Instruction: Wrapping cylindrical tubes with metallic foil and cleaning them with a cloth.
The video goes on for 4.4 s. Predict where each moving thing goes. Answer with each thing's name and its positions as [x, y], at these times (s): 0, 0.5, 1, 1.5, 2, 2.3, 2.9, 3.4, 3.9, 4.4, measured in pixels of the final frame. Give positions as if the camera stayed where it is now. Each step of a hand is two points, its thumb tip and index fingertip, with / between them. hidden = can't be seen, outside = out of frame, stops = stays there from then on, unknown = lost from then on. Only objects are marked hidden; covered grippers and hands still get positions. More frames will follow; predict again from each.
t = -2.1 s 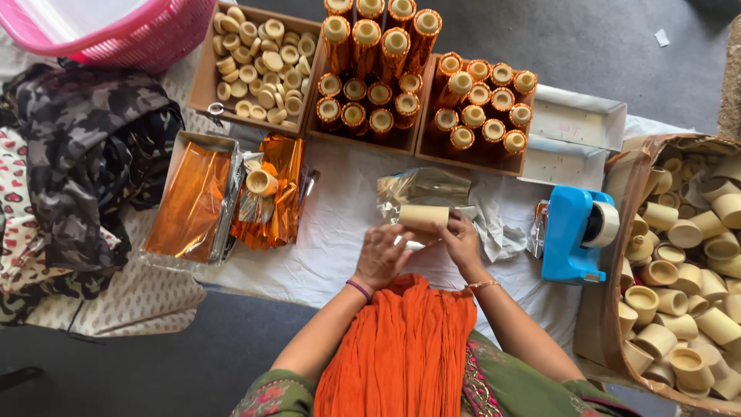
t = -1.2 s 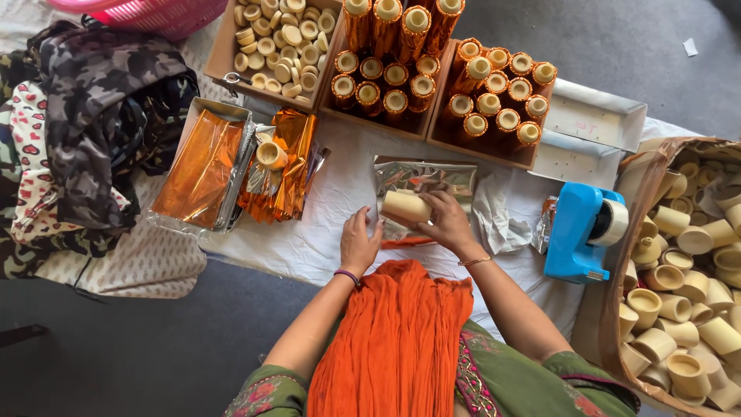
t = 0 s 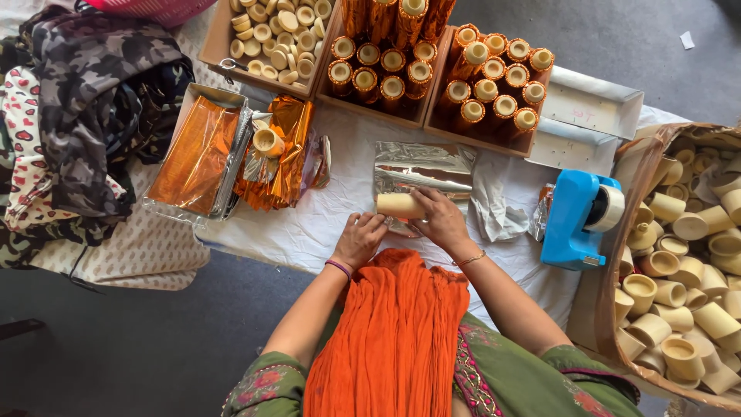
cream cylindrical tube: [401, 205] [407, 200] [404, 187] hidden hidden hidden hidden hidden hidden hidden
left hand: [379, 233]/[384, 226] [385, 210]/[387, 205] [383, 194]/[384, 188] [385, 193]/[389, 185] [400, 195]/[401, 182] [397, 196]/[398, 182] [398, 193]/[400, 178] [398, 193]/[399, 177] [398, 192]/[399, 177] [399, 197]/[397, 183]
right hand: [411, 222]/[411, 189] [412, 212]/[420, 178] [410, 197]/[414, 187] [410, 190]/[412, 183] [481, 175]/[483, 166] [589, 236]/[591, 234] [596, 244]/[597, 246] [598, 252]/[599, 247] [592, 257]/[625, 244] [517, 255]/[522, 244]

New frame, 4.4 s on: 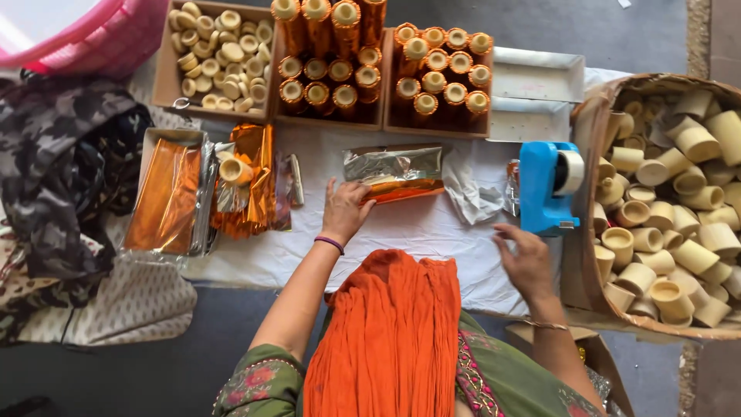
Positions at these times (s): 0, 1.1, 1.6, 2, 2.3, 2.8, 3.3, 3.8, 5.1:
left hand: [373, 203]/[368, 191] [367, 202]/[364, 184] [368, 202]/[366, 184] [368, 196]/[365, 181] [361, 195]/[356, 181] [369, 197]/[366, 179] [379, 171]/[373, 164] [367, 175]/[368, 174] [361, 159]/[364, 156]
right hand: [494, 238]/[496, 227] [376, 193]/[354, 166] [377, 186]/[370, 164] [384, 204]/[378, 191] [386, 193]/[377, 183] [384, 202]/[374, 181] [390, 199]/[380, 181] [390, 201]/[383, 180] [384, 193]/[375, 188]

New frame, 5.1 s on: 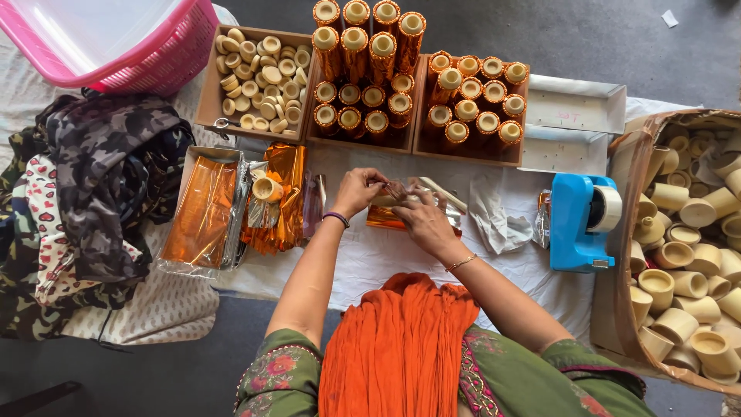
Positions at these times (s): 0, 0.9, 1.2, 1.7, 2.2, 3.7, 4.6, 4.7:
orange and silver foil wrapper: [415, 208] [414, 205] [413, 202] [415, 207] [417, 206] [403, 199] [420, 192] [420, 190]
left hand: [382, 182]/[385, 179] [380, 192]/[384, 188] [383, 207]/[387, 205] [382, 221]/[388, 215] [385, 215]/[387, 212] [367, 216]/[364, 199] [387, 212]/[389, 200] [387, 210]/[389, 199]
right hand: [404, 217]/[394, 211] [399, 221]/[399, 206] [404, 214]/[400, 189] [435, 185]/[421, 167] [448, 192]/[446, 193] [402, 200]/[396, 193] [519, 224]/[523, 212] [577, 236]/[581, 232]

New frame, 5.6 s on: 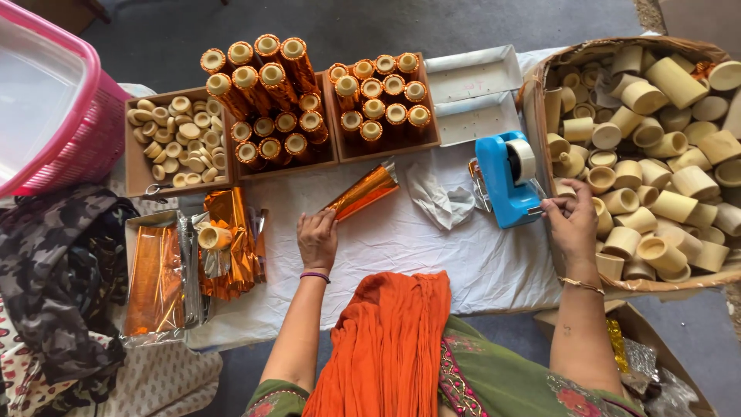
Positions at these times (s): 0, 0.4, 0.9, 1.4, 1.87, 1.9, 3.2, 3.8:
right hand: [545, 201]/[560, 183] [547, 200]/[560, 182] [550, 213]/[567, 214] [549, 217]/[562, 210] [546, 218]/[557, 216] [544, 217]/[556, 215] [534, 221]/[544, 225] [363, 215]/[362, 210]

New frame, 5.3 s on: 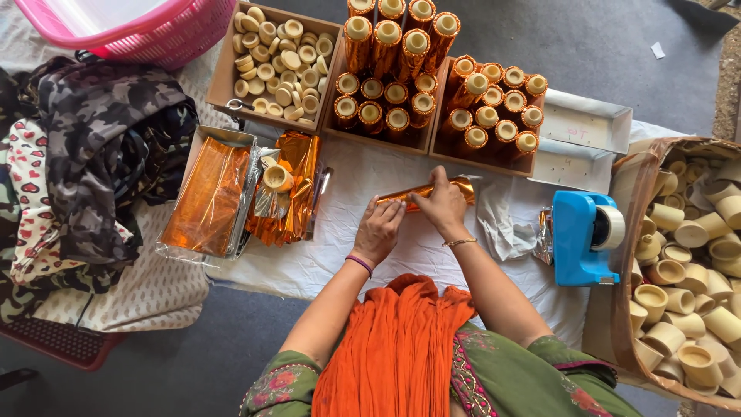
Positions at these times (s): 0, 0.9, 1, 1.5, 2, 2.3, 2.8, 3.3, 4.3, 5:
orange and silver foil wrapper: [423, 196] [441, 201] [444, 200] [452, 204] [453, 232] [437, 218] [436, 209] [433, 219] [424, 217] [434, 218]
left hand: [395, 220]/[403, 203] [416, 201]/[409, 191] [424, 215]/[412, 195] [426, 235]/[426, 206] [401, 232]/[397, 214] [416, 231]/[415, 212] [420, 214]/[422, 206] [423, 214]/[412, 199] [416, 217]/[421, 205] [415, 212]/[407, 190]
right hand: [410, 195]/[433, 178] [458, 237]/[462, 235] [455, 245]/[458, 243] [436, 230]/[439, 210] [429, 242]/[441, 208] [422, 239]/[433, 211] [437, 236]/[443, 206] [440, 221]/[442, 209] [469, 221]/[473, 205] [664, 237]/[672, 238]

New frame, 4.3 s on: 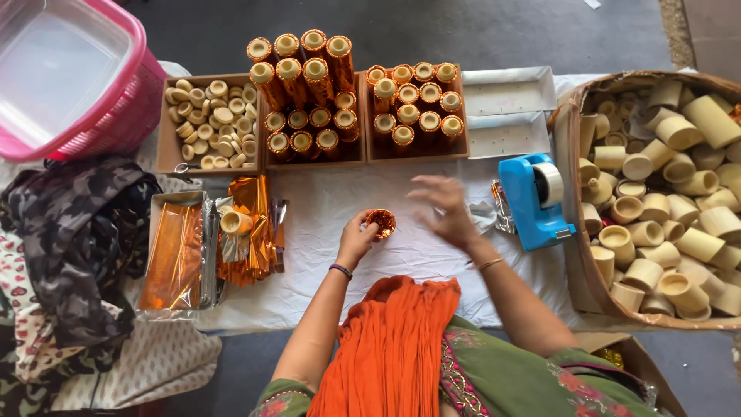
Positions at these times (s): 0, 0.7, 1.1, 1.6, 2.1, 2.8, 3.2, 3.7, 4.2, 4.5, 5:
orange and silver foil wrapper: [380, 224] [388, 221] [382, 222] [368, 224] [371, 227] [393, 233] [394, 207] [407, 213] [392, 208] [383, 204] [401, 203]
cream pressing tool with stem: hidden hidden [429, 217] [372, 226] [371, 224] [364, 204] [364, 185] [379, 186] [363, 176] [350, 176] [329, 212]
left hand: [376, 225]/[379, 213] [367, 220]/[359, 202] [393, 234]/[373, 205] [388, 239]/[372, 209] [392, 241]/[366, 202] [376, 234]/[380, 192] [383, 208]/[376, 172] [388, 223]/[374, 165] [388, 199]/[379, 161] [369, 186]/[360, 161] [343, 215]/[327, 209]
right hand: [412, 216]/[410, 200] [618, 184]/[627, 184] [440, 219]/[436, 210] [380, 232]/[375, 218] [374, 229]/[374, 216] [417, 229]/[376, 205] [416, 215]/[390, 201] [435, 211]/[399, 216] [432, 203]/[386, 205] [386, 241]/[402, 207] [426, 219]/[413, 207]

